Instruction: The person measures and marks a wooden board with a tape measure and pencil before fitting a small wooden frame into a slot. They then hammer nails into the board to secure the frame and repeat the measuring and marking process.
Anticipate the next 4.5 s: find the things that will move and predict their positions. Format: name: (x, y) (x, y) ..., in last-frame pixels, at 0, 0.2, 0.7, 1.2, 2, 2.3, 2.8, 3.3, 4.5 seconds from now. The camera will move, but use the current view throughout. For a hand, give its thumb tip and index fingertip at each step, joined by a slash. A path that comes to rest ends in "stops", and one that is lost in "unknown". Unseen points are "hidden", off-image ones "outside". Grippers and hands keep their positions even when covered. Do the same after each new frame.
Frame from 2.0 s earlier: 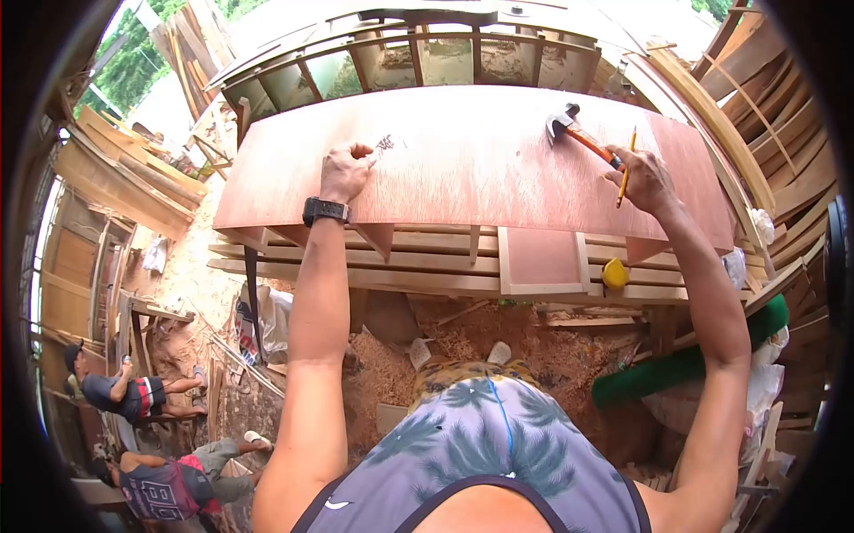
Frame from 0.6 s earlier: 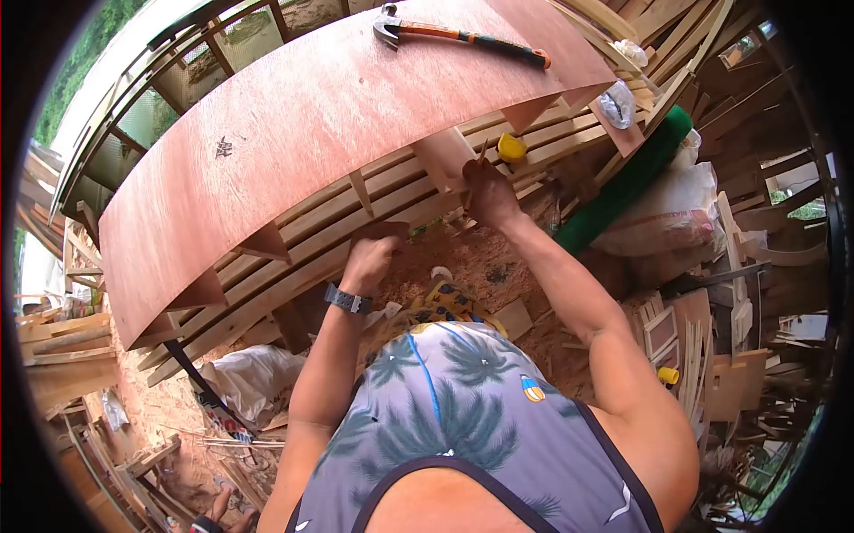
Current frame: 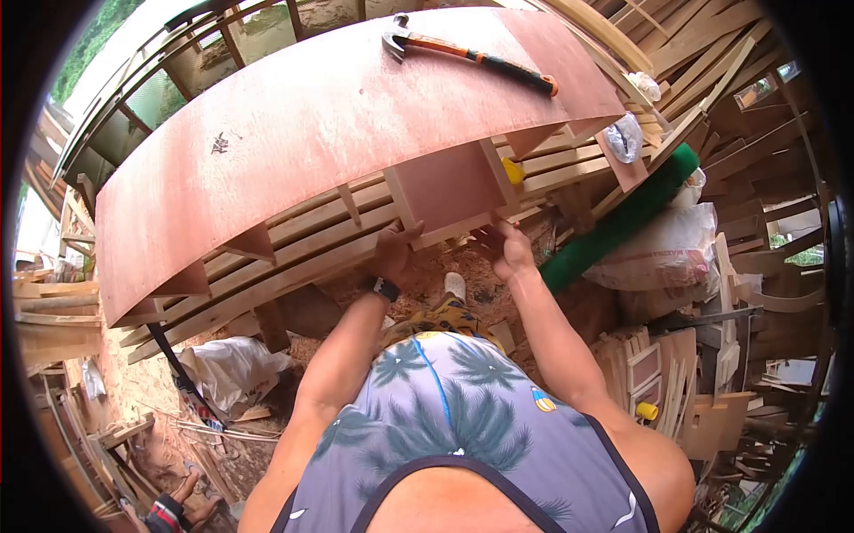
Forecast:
yellow pencil: (503, 206) (513, 212) (585, 292) (594, 312) (618, 335) (621, 342) (621, 342) (597, 315) (474, 160)
small wooden frame with plywood panel: (450, 188) (458, 182) (523, 220) (540, 237) (584, 249) (583, 258) (587, 258) (530, 237) (457, 161)
left hand: (420, 221)/(425, 215) (418, 213)/(426, 207) (459, 245)/(465, 243) (473, 243)/(478, 243) (586, 228)/(579, 233) (575, 229)/(570, 236) (574, 223)/(569, 228) (465, 176)/(472, 175) (430, 134)/(442, 135)
right hand: (494, 216)/(485, 208) (490, 203)/(483, 189) (562, 282)/(560, 272) (573, 305)/(578, 288) (603, 320)/(588, 304) (604, 323)/(591, 308) (607, 322)/(598, 312) (577, 301)/(577, 289) (454, 159)/(461, 172)

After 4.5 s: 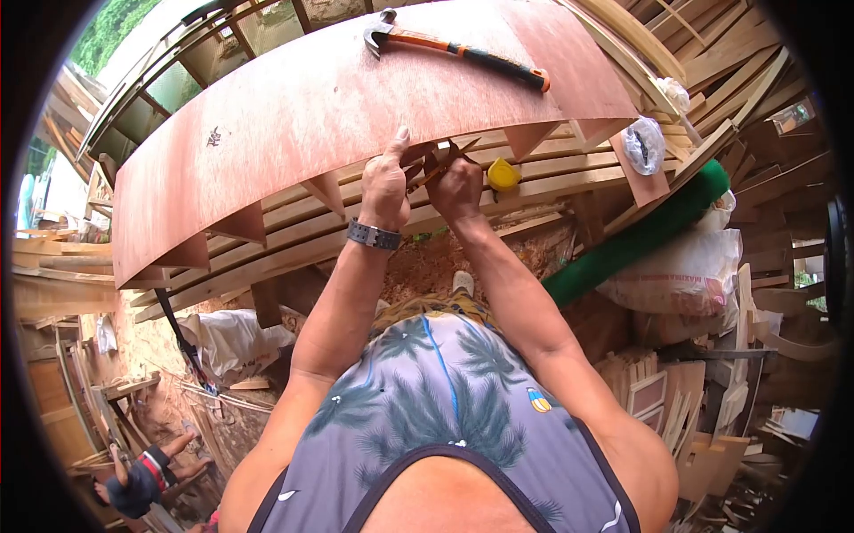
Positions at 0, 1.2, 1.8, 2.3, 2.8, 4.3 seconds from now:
yellow pencil: (451, 160) (484, 213) (582, 158) (594, 149) (589, 135) (494, 97)
yellow tape measure: (503, 175) (479, 226) (576, 160) (587, 148) (584, 137) (573, 139)
left hand: (396, 132)/(414, 133) (452, 225)/(460, 225) (416, 190)/(431, 183) (541, 142)/(549, 143) (535, 128)/(546, 138) (523, 126)/(525, 121)
right hand: (429, 158)/(437, 171) (460, 251)/(462, 210) (563, 175)/(550, 151) (576, 163)/(565, 142) (570, 152)/(559, 130) (463, 108)/(456, 121)

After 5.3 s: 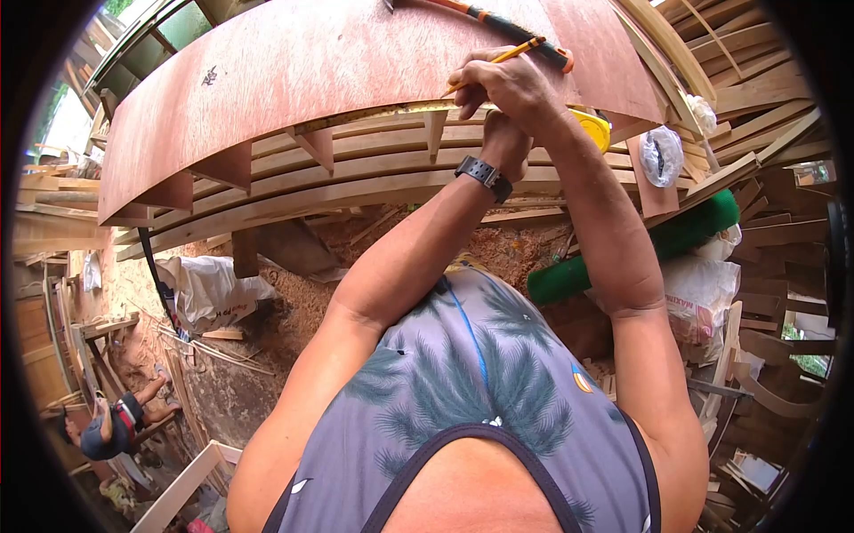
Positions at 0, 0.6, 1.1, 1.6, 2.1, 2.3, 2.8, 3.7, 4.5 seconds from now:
yellow pencil: (498, 61) (498, 62) (495, 62) (581, 111) (555, 199) (549, 192) (484, 138) (520, 102) (524, 104)
yellow tape measure: (591, 132) (592, 132) (592, 131) (586, 172) (549, 192) (542, 189) (488, 148) stops
left hand: (527, 137)/(533, 122) (535, 139)/(536, 125) (537, 107)/(539, 100) (549, 120)/(562, 135) (518, 196)/(517, 202) (455, 211)/(458, 210) (459, 117)/(436, 126) (451, 102)/(444, 110) (453, 103)/(443, 116)
right hand: (458, 73)/(452, 83) (462, 68)/(454, 83) (455, 71)/(449, 84) (544, 83)/(537, 78) (548, 213)/(546, 180) (539, 207)/(537, 175) (477, 150)/(481, 134) (487, 87)/(470, 83) (491, 90)/(474, 88)

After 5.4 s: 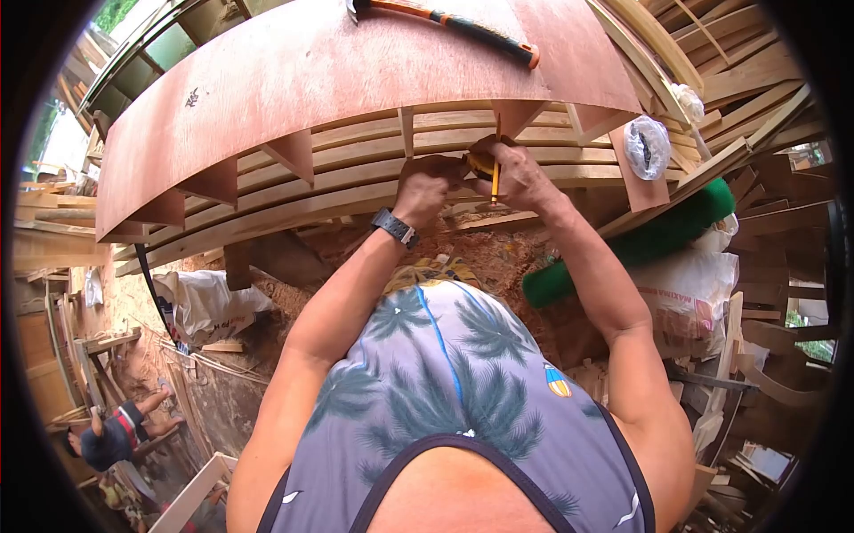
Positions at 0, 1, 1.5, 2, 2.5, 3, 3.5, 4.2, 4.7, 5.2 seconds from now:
yellow pencil: (495, 175) (627, 151) (616, 143) (617, 140) (607, 159) (551, 149) (540, 160) (485, 169) (463, 124) (480, 110)
yellow tape measure: (482, 163) (619, 144) (622, 134) (624, 133) (600, 155) (546, 143) stops
left hand: (458, 176)/(463, 167) (477, 119)/(482, 118) (467, 113)/(474, 111) (464, 111)/(470, 107) (472, 144)/(482, 145) (415, 118)/(400, 120) (416, 108)/(399, 138) (415, 113)/(404, 126) (413, 117)/(416, 105) (412, 111)/(404, 126)
right hand: (471, 179)/(478, 153) (608, 148)/(607, 125) (600, 132)/(603, 112) (600, 131)/(604, 112) (587, 164)/(592, 137) (531, 153)/(539, 131) (526, 161)/(540, 146) (465, 161)/(483, 148) (428, 129)/(425, 123) (441, 98)/(425, 98)

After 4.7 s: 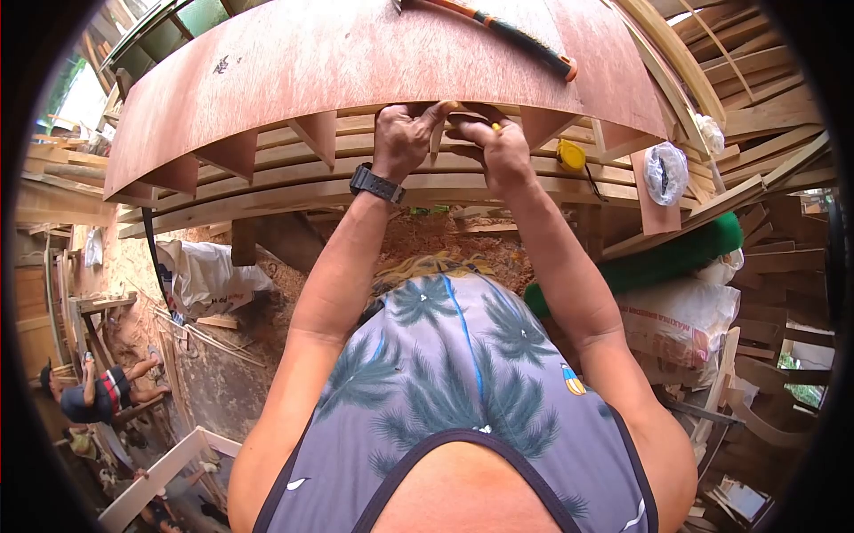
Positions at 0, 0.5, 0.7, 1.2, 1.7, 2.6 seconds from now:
yellow pencil: (495, 127) (514, 114) (512, 115) (514, 114) (516, 114) (551, 77)
left hand: (447, 113)/(450, 101) (446, 107)/(436, 120) (451, 111)/(440, 120) (445, 112)/(437, 114) (440, 112)/(454, 101) (405, 138)/(417, 127)
right hand: (460, 126)/(457, 120) (478, 98)/(461, 95) (477, 96)/(462, 94) (476, 96)/(461, 93) (479, 97)/(462, 94) (511, 60)/(513, 57)

